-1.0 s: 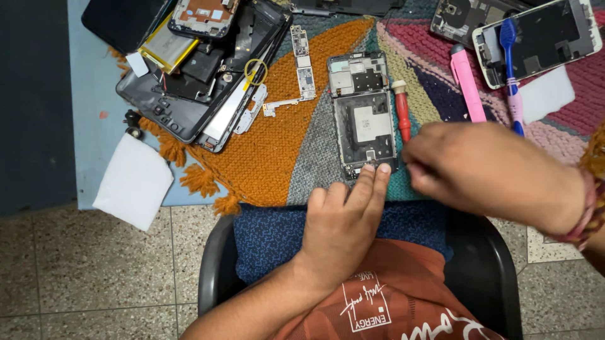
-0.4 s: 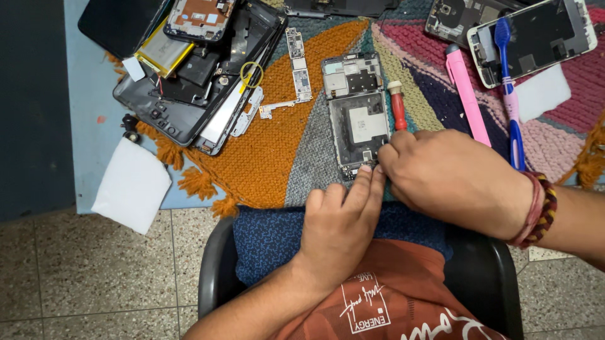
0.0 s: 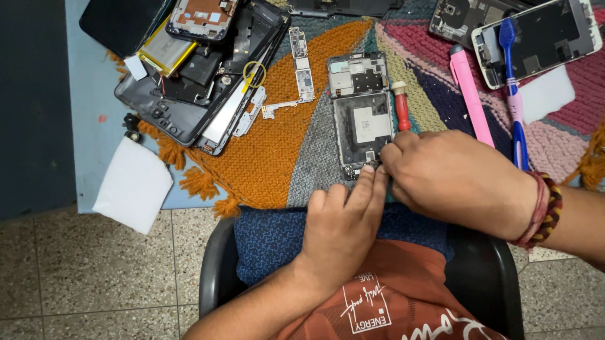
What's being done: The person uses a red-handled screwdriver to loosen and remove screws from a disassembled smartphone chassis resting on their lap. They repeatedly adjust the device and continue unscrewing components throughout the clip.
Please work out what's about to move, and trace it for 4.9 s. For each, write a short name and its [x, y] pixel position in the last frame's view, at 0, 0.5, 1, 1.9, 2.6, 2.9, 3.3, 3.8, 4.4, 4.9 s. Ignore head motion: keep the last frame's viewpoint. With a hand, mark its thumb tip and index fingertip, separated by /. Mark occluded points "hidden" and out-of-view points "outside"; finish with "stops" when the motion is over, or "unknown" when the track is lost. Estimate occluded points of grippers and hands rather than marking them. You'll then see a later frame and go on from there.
red-handled screwdriver: [404, 120] [404, 120] [404, 120] [404, 120] [414, 109] [443, 102] [390, 123] [440, 125] [456, 166] [451, 168]
left hand: [371, 203]/[381, 171] [371, 202]/[382, 170] [372, 203]/[382, 170] [370, 199]/[383, 166] [367, 201]/[382, 167] [369, 199]/[384, 166] [371, 200]/[385, 166] [383, 207]/[383, 170] [385, 195]/[377, 174] [379, 197]/[380, 179]
right hand: [399, 181]/[403, 168] [409, 179]/[410, 168] [399, 177]/[402, 162] [422, 137]/[430, 121] [413, 112]/[422, 48] [439, 92]/[451, 67] [396, 125]/[410, 100] [451, 114]/[464, 98] [472, 155]/[484, 142] [462, 161]/[480, 147]

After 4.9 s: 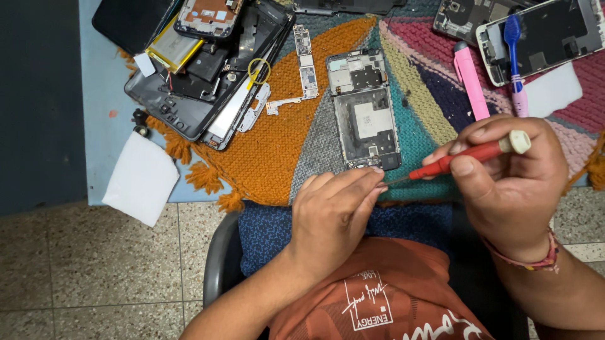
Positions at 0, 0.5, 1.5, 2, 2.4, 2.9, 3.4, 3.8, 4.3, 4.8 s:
red-handled screwdriver: [451, 163] [449, 163] [451, 167] [456, 166] [478, 167] [458, 165] [450, 166] [449, 168] [444, 164] [445, 164]
left hand: [379, 193]/[380, 175] [381, 191]/[377, 175] [379, 188]/[376, 180] [379, 189]/[373, 174] [392, 198]/[389, 167] [397, 208]/[387, 167] stops
right hand: [463, 156]/[481, 142] [461, 158]/[482, 140] [458, 166]/[483, 146] [463, 166]/[491, 145] [472, 168]/[506, 148] [453, 168]/[480, 149] [443, 171]/[464, 150] [436, 181]/[454, 164] [433, 190]/[430, 155] [440, 186]/[438, 154]

